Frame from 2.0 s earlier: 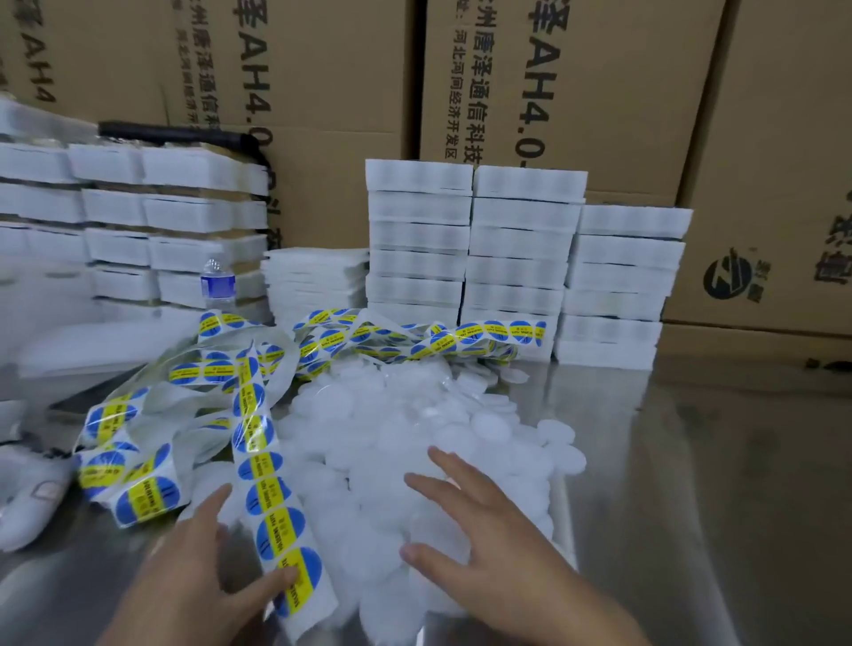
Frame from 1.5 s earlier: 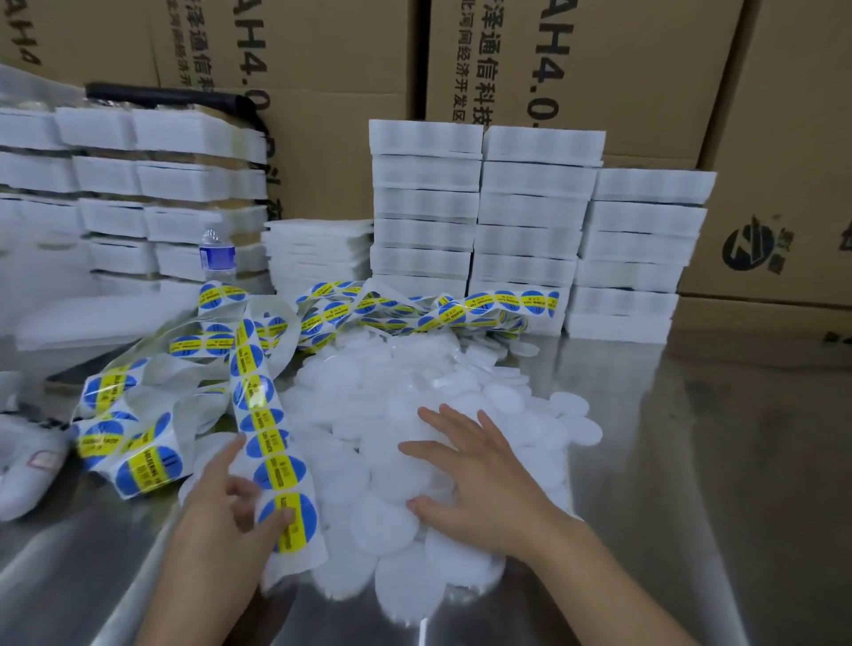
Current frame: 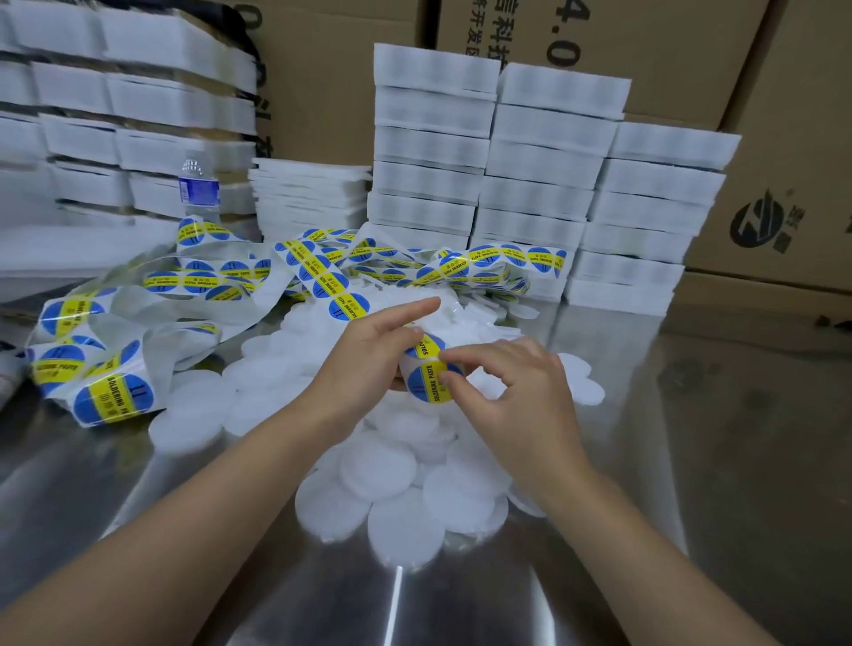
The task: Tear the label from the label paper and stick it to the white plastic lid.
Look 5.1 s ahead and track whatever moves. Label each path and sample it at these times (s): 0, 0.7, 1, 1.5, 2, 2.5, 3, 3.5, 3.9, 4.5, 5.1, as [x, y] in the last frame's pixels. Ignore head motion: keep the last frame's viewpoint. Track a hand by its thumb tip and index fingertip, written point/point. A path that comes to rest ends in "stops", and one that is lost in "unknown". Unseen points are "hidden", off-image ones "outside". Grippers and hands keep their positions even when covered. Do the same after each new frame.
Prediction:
strip of label backing paper: [386, 333] [415, 294] [441, 339] [452, 352] [457, 355] [454, 346] [459, 338] [458, 330] [459, 334] [487, 357] [480, 347]
round blue and yellow label: [431, 382] [534, 305] [564, 318] [593, 329] [573, 323] [536, 311] [512, 346] [509, 346] [511, 346] [545, 374] [541, 370]
white plastic lid: [584, 390] [584, 389] [583, 388] [583, 387] [525, 345] [505, 346] [510, 348] [509, 346] [511, 346] [546, 374] [540, 370]
round blue and yellow label: [423, 348] [430, 298] [459, 350] [462, 367] [467, 375] [461, 370] [464, 375] [462, 371] [459, 372] [490, 398] [481, 393]
round blue and yellow label: hidden hidden hidden hidden [449, 327] [454, 316] [460, 317] [458, 314] [458, 315] [490, 334] [481, 331]
left hand: [419, 325]/[447, 298] [428, 297]/[454, 261] [448, 354]/[487, 322] [452, 368]/[496, 344] [489, 341]/[500, 364] [479, 355]/[494, 365] [490, 360]/[502, 368] [487, 359]/[500, 367] [484, 351]/[495, 362] [504, 383]/[532, 388] [504, 393]/[520, 386]
right hand: [441, 370]/[434, 354] [559, 307]/[562, 301] [592, 378]/[595, 343] [561, 389]/[587, 333] [501, 358]/[542, 281] [548, 324]/[558, 315] [537, 340]/[527, 342] [535, 340]/[528, 338] [561, 313]/[551, 320] [515, 365]/[518, 354] [498, 410]/[527, 300]

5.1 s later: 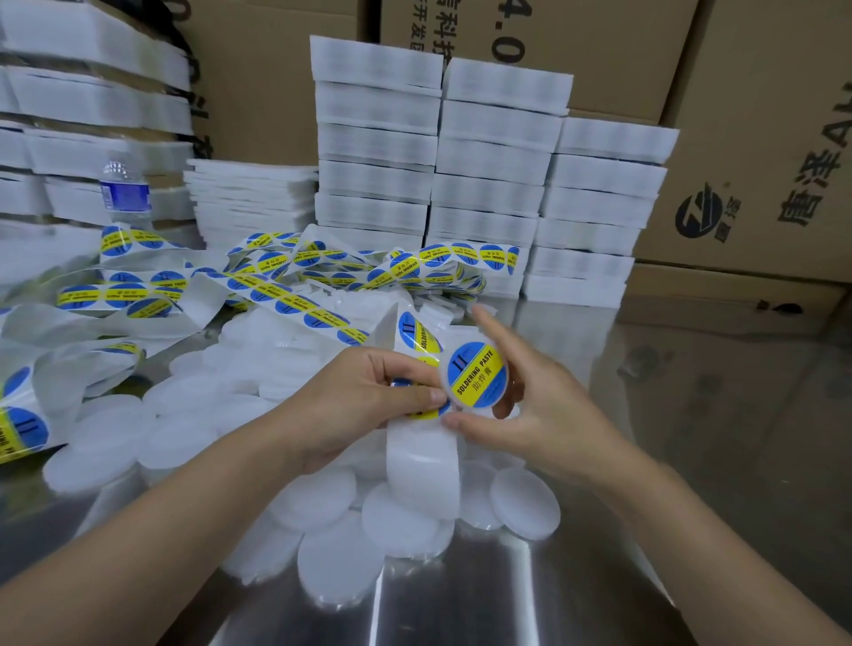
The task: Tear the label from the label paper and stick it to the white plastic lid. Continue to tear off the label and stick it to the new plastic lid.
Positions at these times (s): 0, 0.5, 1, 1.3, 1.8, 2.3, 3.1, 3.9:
strip of label backing paper: [418, 353] [409, 359] [413, 362] [415, 348] [421, 360] [388, 342] [370, 347] [408, 372]
round blue and yellow label: [477, 376] [625, 380] [618, 392] [610, 406] stops
white plastic lid: [475, 376] [625, 383] [618, 395] [610, 409] stops
round blue and yellow label: [421, 402] [413, 373] [417, 378] [424, 381] [426, 393] [408, 399] [533, 324] [592, 340]
white plastic lid: [526, 363] [526, 363] [526, 363] [526, 363] [526, 363] [526, 363] [526, 363] [544, 400]
round blue and yellow label: [418, 336] [403, 322] [413, 336] [423, 342] [426, 353] [391, 341] [374, 342] [412, 370]
left hand: [446, 400]/[461, 392] [434, 397]/[455, 329] [426, 392]/[442, 312] [439, 392]/[452, 297] [441, 395]/[460, 304] [408, 321]/[396, 266] [372, 327]/[363, 274] [427, 363]/[451, 315]
right hand: [439, 419]/[465, 301] [599, 392]/[637, 387] [538, 341]/[546, 320] [434, 378]/[423, 356] [444, 373]/[442, 364] [435, 394]/[433, 390] [521, 380]/[523, 328] [528, 396]/[580, 341]

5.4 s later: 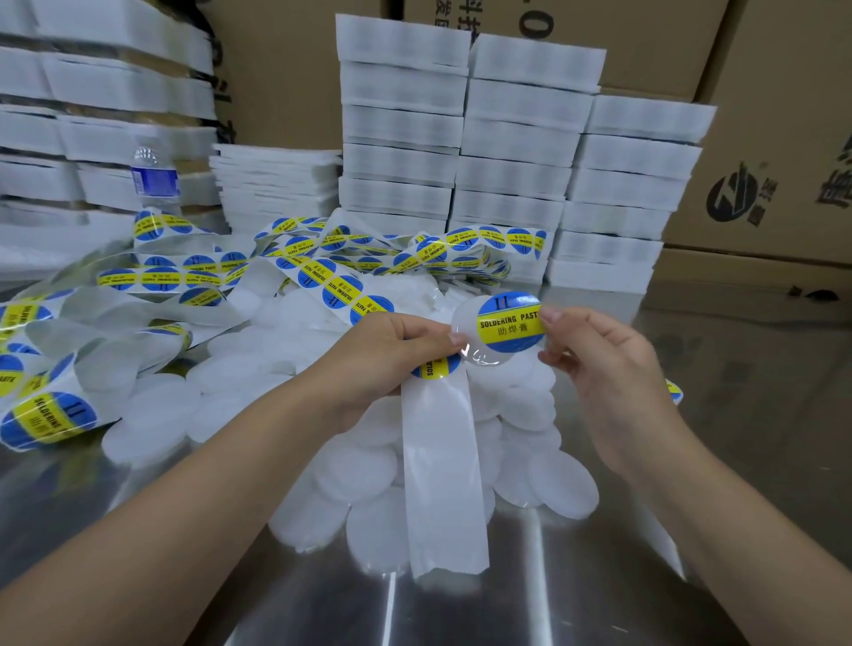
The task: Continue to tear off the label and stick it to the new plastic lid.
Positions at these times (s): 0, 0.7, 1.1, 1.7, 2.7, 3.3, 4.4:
strip of label backing paper: [434, 369] [436, 370] [432, 366] [454, 389] [456, 393] [448, 379] [459, 410]
round blue and yellow label: [510, 322] [492, 334] [486, 331] [519, 349] [516, 359] [507, 346] hidden
white plastic lid: [485, 332] [488, 333] [485, 331] [517, 349] [513, 360] [505, 346] [635, 405]
round blue and yellow label: [435, 362] [437, 365] [433, 362] [457, 385] [460, 388] [451, 374] [469, 373]
left hand: [468, 336]/[476, 352] [471, 337]/[478, 354] [460, 333]/[473, 354] [494, 364]/[503, 374] [485, 369]/[498, 384] [479, 350]/[494, 363] [474, 380]/[511, 330]
right hand: [541, 314]/[533, 329] [523, 322]/[516, 339] [537, 316]/[527, 331] [493, 341]/[500, 347] [538, 318]/[518, 365] [482, 382]/[499, 300] [496, 353]/[486, 326]

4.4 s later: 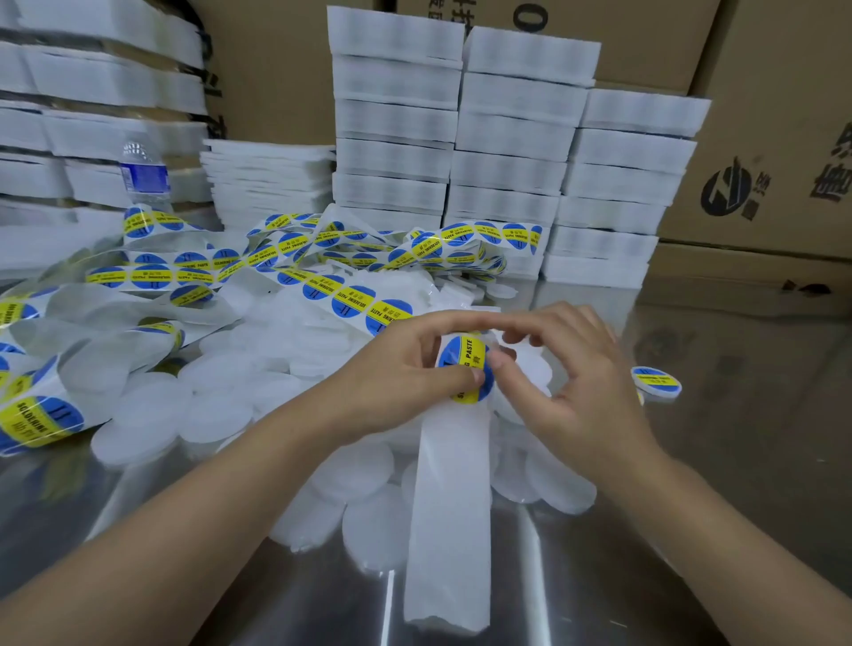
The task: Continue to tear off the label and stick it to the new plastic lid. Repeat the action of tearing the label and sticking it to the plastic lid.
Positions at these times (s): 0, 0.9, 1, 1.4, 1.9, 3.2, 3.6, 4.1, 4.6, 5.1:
strip of label backing paper: [455, 406] [434, 422] [430, 413] [400, 316] [378, 321] [431, 369] [447, 389] [429, 390] [438, 385] [446, 383]
round blue and yellow label: [465, 369] [457, 392] [450, 383] [467, 343] [487, 334] [556, 222] [542, 227] [541, 222] [551, 249] [521, 290]
white plastic lid: hidden hidden hidden hidden hidden [490, 368] [493, 360] [495, 355] [481, 352] [472, 330]
round blue and yellow label: [390, 317] [387, 311] [386, 310] [385, 308] [378, 313] [430, 403] [450, 421] [418, 419] [441, 413] [452, 398]
left hand: [471, 376]/[507, 325] [497, 332]/[493, 284] [452, 288]/[463, 268] [383, 316]/[379, 237] [357, 294]/[367, 241] [426, 370]/[478, 295] [473, 343]/[498, 321] [467, 347]/[472, 349] [459, 357]/[488, 333] [455, 337]/[455, 356]
right hand: [492, 348]/[482, 321] [480, 371]/[476, 372] [478, 373]/[472, 376] [488, 358]/[498, 360] [505, 337]/[510, 339] [466, 392]/[536, 257] [464, 392]/[513, 259] [472, 387]/[523, 256] [475, 363]/[551, 255] [543, 306]/[545, 302]

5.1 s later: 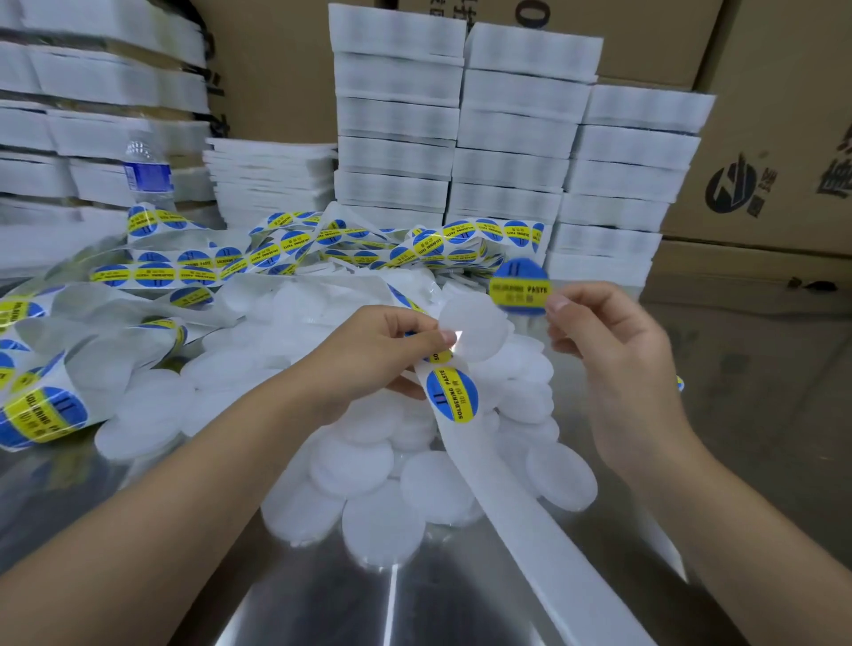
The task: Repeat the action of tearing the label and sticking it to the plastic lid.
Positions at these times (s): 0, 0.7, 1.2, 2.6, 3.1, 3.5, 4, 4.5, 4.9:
strip of label backing paper: [446, 380] [455, 388] [454, 389] [475, 401] [479, 421] [485, 430] [483, 431] [469, 402] [454, 360]
round blue and yellow label: [520, 286] [487, 329] [481, 332] [502, 345] [508, 362] [507, 372] [504, 376] [487, 346] [582, 317]
white plastic lid: [473, 326] [483, 331] [480, 333] [501, 345] [507, 362] [505, 372] [502, 376] [487, 346] [579, 317]
round blue and yellow label: [453, 394] [460, 401] [460, 402] [482, 414] [484, 436] [489, 438] [486, 439] [473, 411] [464, 374]
left hand: [456, 333]/[455, 353] [460, 341]/[470, 354] [458, 346]/[469, 356] [478, 358]/[487, 372] [485, 387]/[493, 391] [485, 396]/[486, 404] [490, 396]/[484, 410] [470, 363]/[466, 381] [457, 339]/[456, 352]
right hand: [542, 302]/[545, 298] [517, 321]/[513, 331] [514, 324]/[511, 330] [495, 341]/[482, 311] [479, 352]/[495, 348] [497, 342]/[502, 359] [509, 325]/[509, 361] [470, 370]/[487, 301] [556, 339]/[585, 299]

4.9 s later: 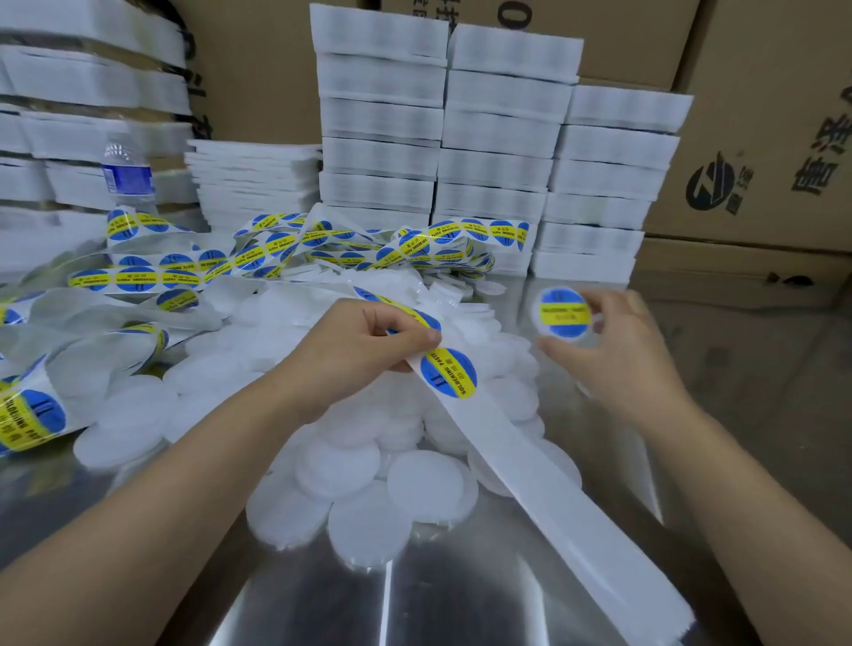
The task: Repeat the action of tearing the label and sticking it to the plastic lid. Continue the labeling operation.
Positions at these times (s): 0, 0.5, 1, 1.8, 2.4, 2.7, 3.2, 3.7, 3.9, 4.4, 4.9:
strip of label backing paper: [439, 360] [397, 330] [416, 328] [428, 349] [388, 346] [380, 354] [398, 327] [400, 376] [389, 368] [392, 378] [412, 385]
round blue and yellow label: [564, 314] [625, 371] stops
white plastic lid: [562, 314] [623, 374] [629, 379] stops
round blue and yellow label: [449, 373] [404, 340] [424, 350] [438, 384] [427, 422] [428, 430] [510, 304] [522, 316] [537, 297] [541, 309] [528, 277]
white plastic lid: hidden hidden hidden hidden hidden hidden hidden hidden hidden [515, 402] [471, 363]
left hand: [442, 338]/[440, 351] [393, 316]/[385, 253] [413, 326]/[432, 263] [440, 353]/[460, 291] [358, 282]/[317, 232] [336, 299]/[318, 226] [334, 297]/[369, 277] [416, 355]/[461, 311] [401, 349]/[441, 286] [393, 350]/[438, 335] [435, 366]/[454, 336]
right hand: [540, 336]/[568, 297] [603, 374]/[640, 364] [460, 363]/[444, 336] [457, 363]/[451, 356] [436, 404]/[438, 408] [437, 400]/[436, 408] [534, 302]/[503, 304] [528, 318]/[525, 314] [484, 389]/[514, 299] [491, 403]/[522, 306] [475, 339]/[511, 271]

